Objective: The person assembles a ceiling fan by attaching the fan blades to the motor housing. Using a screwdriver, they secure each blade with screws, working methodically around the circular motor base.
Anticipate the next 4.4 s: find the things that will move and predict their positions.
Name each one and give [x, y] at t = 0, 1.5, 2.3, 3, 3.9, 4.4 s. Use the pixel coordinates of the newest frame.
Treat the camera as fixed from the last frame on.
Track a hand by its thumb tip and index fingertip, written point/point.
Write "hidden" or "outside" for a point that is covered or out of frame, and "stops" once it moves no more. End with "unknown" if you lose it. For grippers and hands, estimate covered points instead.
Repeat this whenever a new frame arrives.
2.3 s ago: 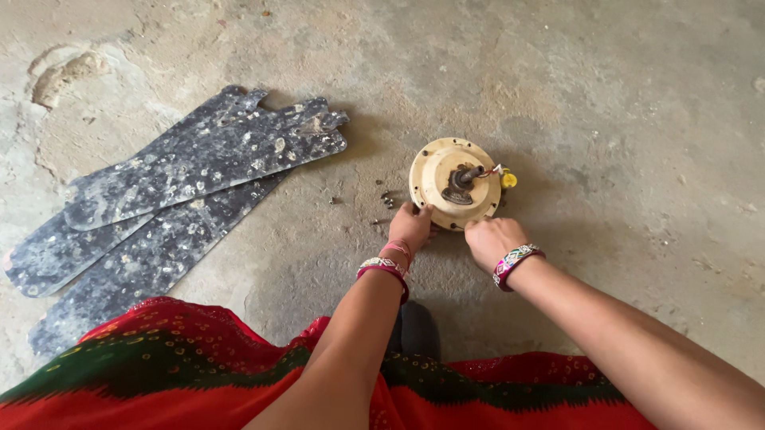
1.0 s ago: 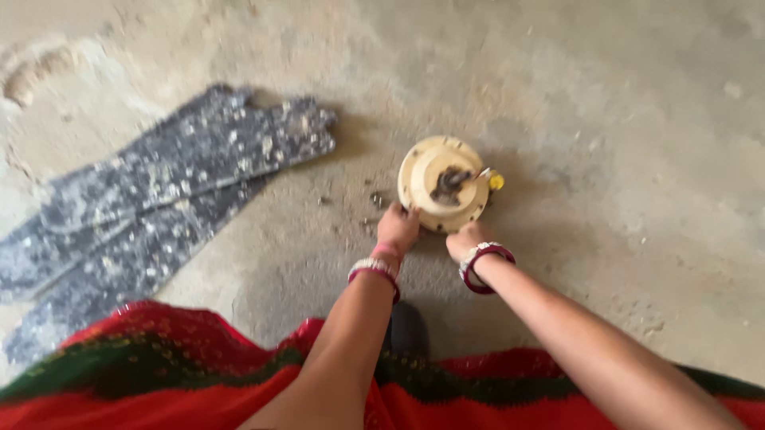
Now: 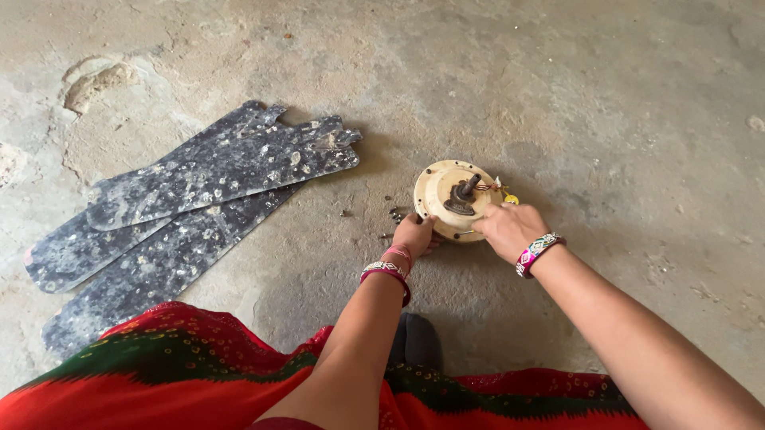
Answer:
yellow-handled screwdriver: [483, 216] hidden [551, 174] [511, 208] [481, 194] [505, 217]
left hand: [434, 215]/[431, 224] [432, 217]/[421, 221] [376, 167]/[377, 163] [395, 229]/[385, 222] [457, 200]/[455, 198] [353, 200]/[356, 196]
right hand: [490, 229]/[480, 230] [477, 250]/[478, 255] [549, 181]/[552, 175] [506, 212]/[509, 205] [469, 207]/[474, 202] [499, 228]/[499, 221]

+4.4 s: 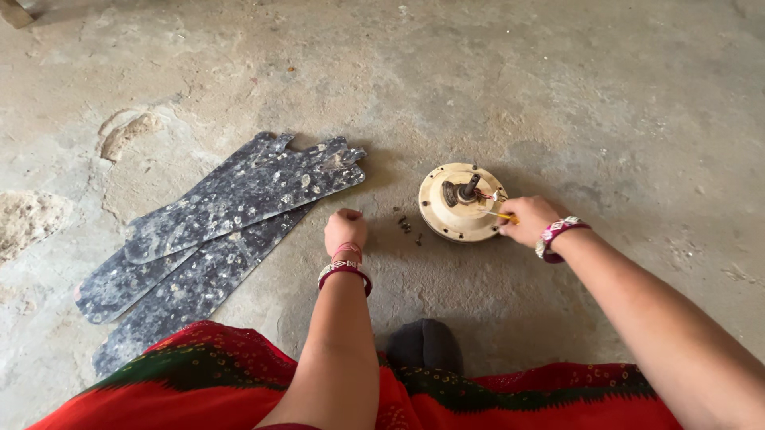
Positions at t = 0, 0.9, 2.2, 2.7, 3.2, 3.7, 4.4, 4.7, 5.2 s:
yellow-handled screwdriver: [504, 216] [487, 199] [506, 198] [503, 216] [503, 217] [511, 214] [503, 194] [576, 110] [532, 204]
small dark screw: hidden hidden hidden hidden hidden [390, 215] [392, 203] [389, 133] [424, 182]
left hand: [358, 218]/[360, 214] [390, 207]/[395, 203] [419, 182]/[416, 180] [371, 203]/[370, 201] [378, 207]/[377, 205] [387, 214]/[391, 210] [390, 210]/[388, 208] [386, 136]/[383, 135] [422, 187]/[417, 183]
right hand: [500, 228]/[500, 221] [477, 204]/[477, 196] [496, 207]/[504, 209] [497, 225]/[503, 224] [499, 225]/[504, 224] [509, 220]/[510, 216] [507, 197]/[505, 194] [567, 122]/[573, 117] [525, 227]/[534, 196]

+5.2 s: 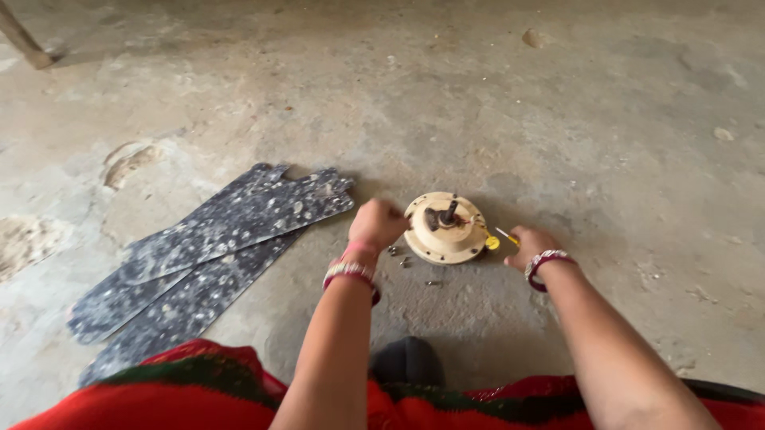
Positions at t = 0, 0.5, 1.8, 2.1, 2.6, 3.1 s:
yellow-handled screwdriver: [512, 239] [490, 239] hidden [471, 235] [484, 203] [506, 224]
small dark screw: [409, 217] [403, 226] [413, 234] [424, 237] hidden hidden
left hand: [407, 221]/[403, 218] [400, 229]/[398, 229] [411, 239]/[409, 240] [422, 239]/[419, 239] [456, 230]/[455, 228] [446, 276]/[448, 247]
right hand: [506, 261]/[513, 232] [486, 256]/[493, 238] [431, 254]/[432, 251] [451, 238]/[470, 254] [461, 220]/[464, 219] [493, 243]/[492, 237]

